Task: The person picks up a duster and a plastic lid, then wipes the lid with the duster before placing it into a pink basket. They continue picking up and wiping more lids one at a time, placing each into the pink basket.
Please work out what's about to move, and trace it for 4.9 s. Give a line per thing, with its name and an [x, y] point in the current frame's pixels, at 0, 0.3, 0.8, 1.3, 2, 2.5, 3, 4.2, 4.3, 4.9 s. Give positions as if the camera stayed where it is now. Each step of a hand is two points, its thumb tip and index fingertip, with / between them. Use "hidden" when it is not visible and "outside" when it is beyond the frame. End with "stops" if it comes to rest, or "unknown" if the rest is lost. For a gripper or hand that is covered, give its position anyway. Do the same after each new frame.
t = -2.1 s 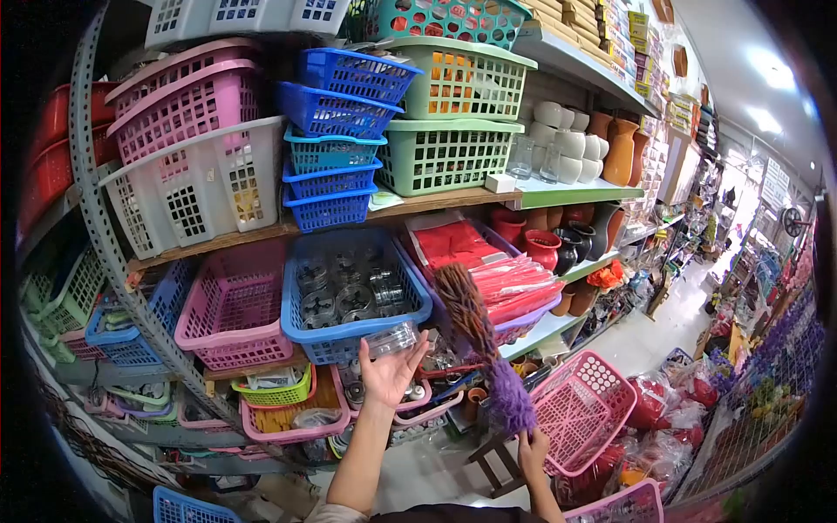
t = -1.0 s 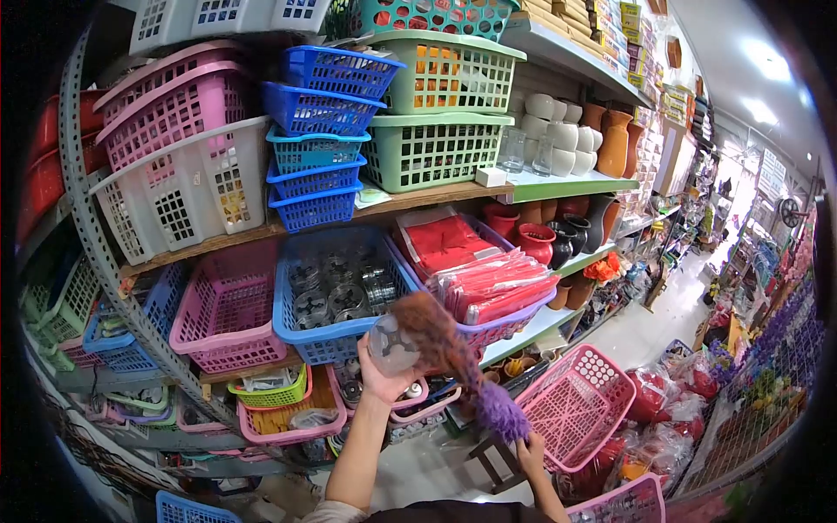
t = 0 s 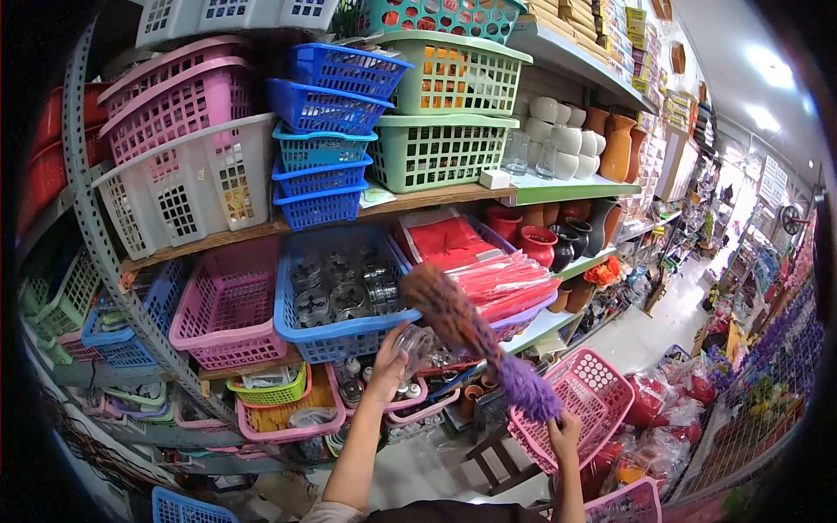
purple and brown yarn duster: [488, 350] [477, 360] [470, 382] [467, 376] [467, 362] [480, 270] [484, 254] stops
round clear plastic lid: [413, 349] [414, 356] [399, 356] [393, 351] [376, 343] [390, 345] [399, 351] [377, 344] [379, 345] [382, 311]
left hand: [408, 358]/[409, 326] [391, 343]/[418, 335] [378, 337]/[423, 327] [363, 338]/[404, 325] [341, 336]/[393, 322] [354, 340]/[413, 332] [362, 342]/[418, 341] [331, 347]/[321, 329] [331, 346]/[321, 329] [328, 359]/[327, 353]
right hand: [547, 419]/[552, 416] [542, 425]/[547, 419] [533, 436]/[536, 433] [533, 433]/[537, 425] [549, 414]/[554, 405] [531, 311]/[525, 286] [505, 299]/[509, 272] [367, 368]/[379, 310] [369, 370]/[381, 313] [369, 334]/[397, 276]

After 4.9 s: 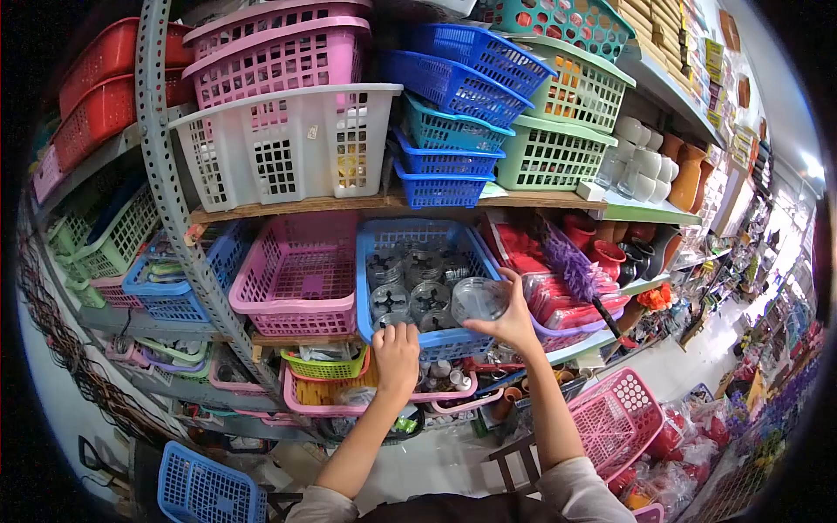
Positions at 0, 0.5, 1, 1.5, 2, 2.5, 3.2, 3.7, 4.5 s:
round clear plastic lid: [479, 302] [397, 276] [383, 285] [392, 282] stops
left hand: [412, 343]/[412, 336] [410, 344]/[410, 335] [410, 342]/[412, 334] [407, 332]/[408, 326] [442, 336]/[438, 319] [602, 411]/[608, 401] outside outside outside
right hand: [467, 323]/[501, 270] [392, 299]/[392, 253] [382, 313]/[377, 272] [449, 330]/[453, 321] [467, 341]/[470, 312] [604, 420]/[617, 406] outside outside outside

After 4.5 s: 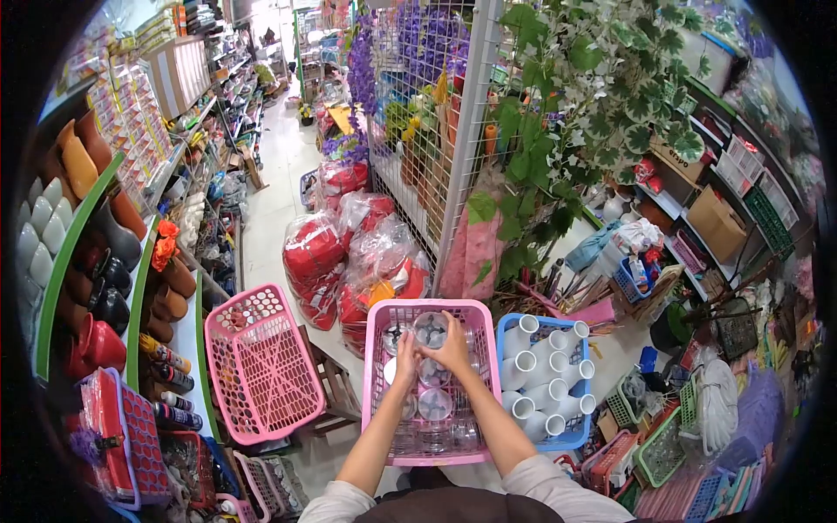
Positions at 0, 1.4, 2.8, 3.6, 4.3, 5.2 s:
purple and brown yarn duster: [86, 445] [86, 445] [173, 507] [181, 504] outside [203, 521]
round clear plastic lid: [430, 331] [179, 519] hidden hidden hidden hidden
left hand: [410, 335]/[409, 330] outside/[157, 507] unknown
right hand: [421, 346]/[446, 313] [162, 514]/[137, 495] [220, 482]/[212, 477] [236, 489]/[230, 482] [235, 495]/[232, 488] [244, 495]/[244, 487]

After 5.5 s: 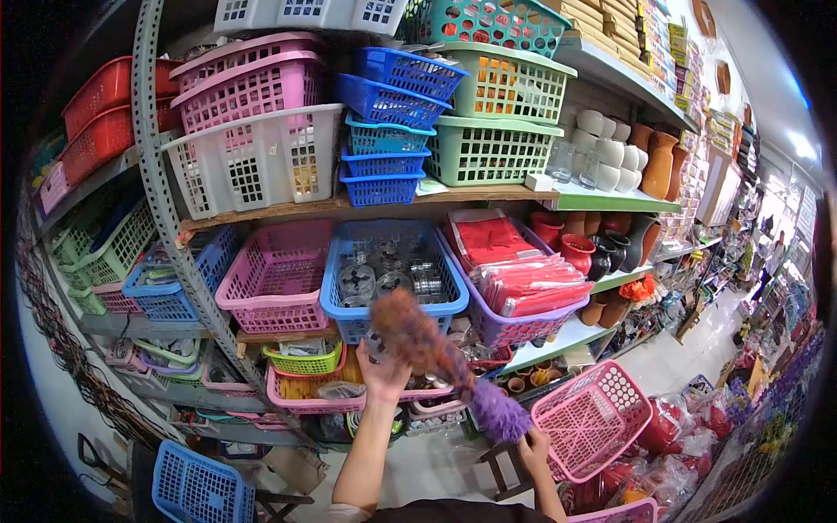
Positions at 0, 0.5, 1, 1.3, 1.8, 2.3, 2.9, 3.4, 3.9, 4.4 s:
purple and brown yarn duster: [462, 379] [479, 359] [465, 370] [470, 363] [462, 365] [473, 352] [453, 365] [458, 352] [431, 369] [430, 382]
round clear plastic lid: [387, 346] [404, 344] [400, 363] [406, 358] [396, 356] [397, 355] [379, 355] [375, 345] [350, 348] [339, 360]
left hand: [361, 340]/[390, 324] [390, 343]/[402, 335] [379, 356]/[394, 352] [387, 366]/[393, 358] [390, 367]/[388, 336] [407, 364]/[396, 350] [397, 357]/[375, 345] [391, 352]/[368, 335] [325, 344]/[359, 336] [312, 343]/[350, 334]
right hand: [518, 435]/[522, 429] [525, 427]/[531, 427] [525, 421]/[528, 420] [527, 417]/[531, 415] [523, 413]/[525, 411] [533, 408]/[537, 405] [529, 416]/[537, 414] [516, 415]/[523, 416] [498, 423]/[500, 416] [507, 425]/[514, 422]

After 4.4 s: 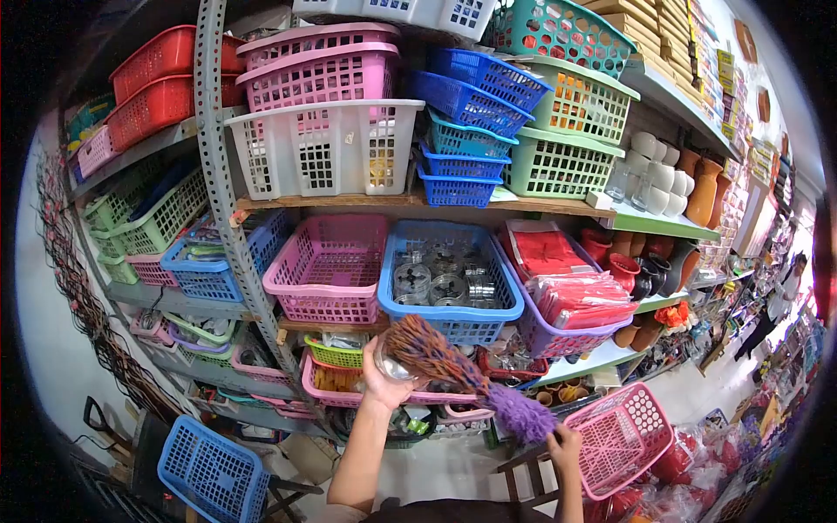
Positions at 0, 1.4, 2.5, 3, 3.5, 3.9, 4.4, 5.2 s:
purple and brown yarn duster: [479, 386] [583, 272] [568, 264] stops
round clear plastic lid: [396, 357] [467, 358] [477, 282] [452, 279] stops
left hand: [371, 337]/[409, 331] [440, 332]/[485, 343] [453, 323]/[443, 293] [420, 325]/[422, 311] [420, 318]/[423, 312] [422, 322]/[422, 311] [465, 352]/[466, 330] [622, 516]/[627, 513]
right hand: [545, 435]/[552, 433] [612, 323]/[610, 300] [480, 281]/[495, 263] [456, 261]/[463, 260] [436, 299]/[461, 268] [441, 298]/[457, 265] [468, 361]/[478, 337] [625, 522]/[639, 516]

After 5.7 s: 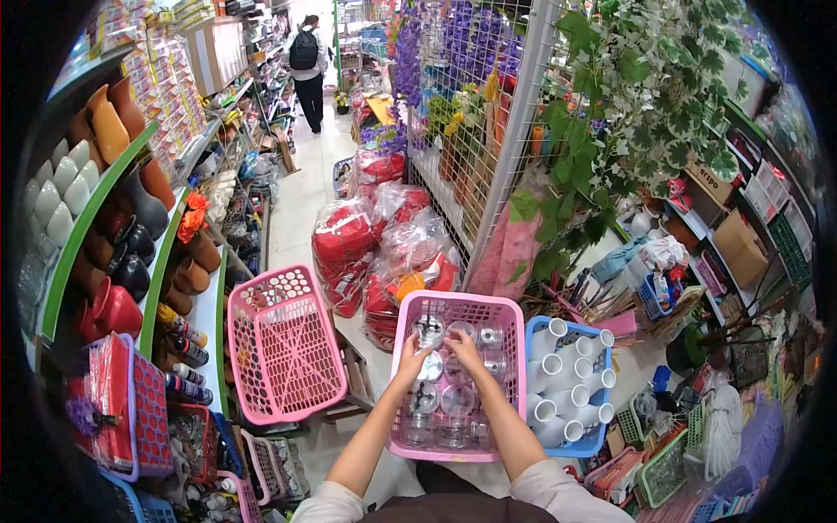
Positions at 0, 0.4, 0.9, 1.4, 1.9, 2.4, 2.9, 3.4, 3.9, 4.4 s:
purple and brown yarn duster: [84, 416] [84, 416] [84, 416] [84, 416] [84, 416] [83, 411] [165, 485] [198, 508] outside outside
round clear plastic lid: [428, 332] [430, 330] [439, 317] [289, 379] [161, 512] hidden hidden hidden hidden hidden
left hand: [431, 348]/[419, 331] [432, 332]/[410, 323] [429, 323]/[416, 306] [285, 404]/[278, 351] [163, 522]/[155, 483] unknown
right hand: [443, 338]/[447, 329] [438, 331]/[439, 321] [450, 318]/[458, 316] [319, 360]/[314, 347] [164, 495]/[152, 476] [105, 428]/[88, 412] [244, 495]/[240, 488] [275, 515]/[270, 510] stops

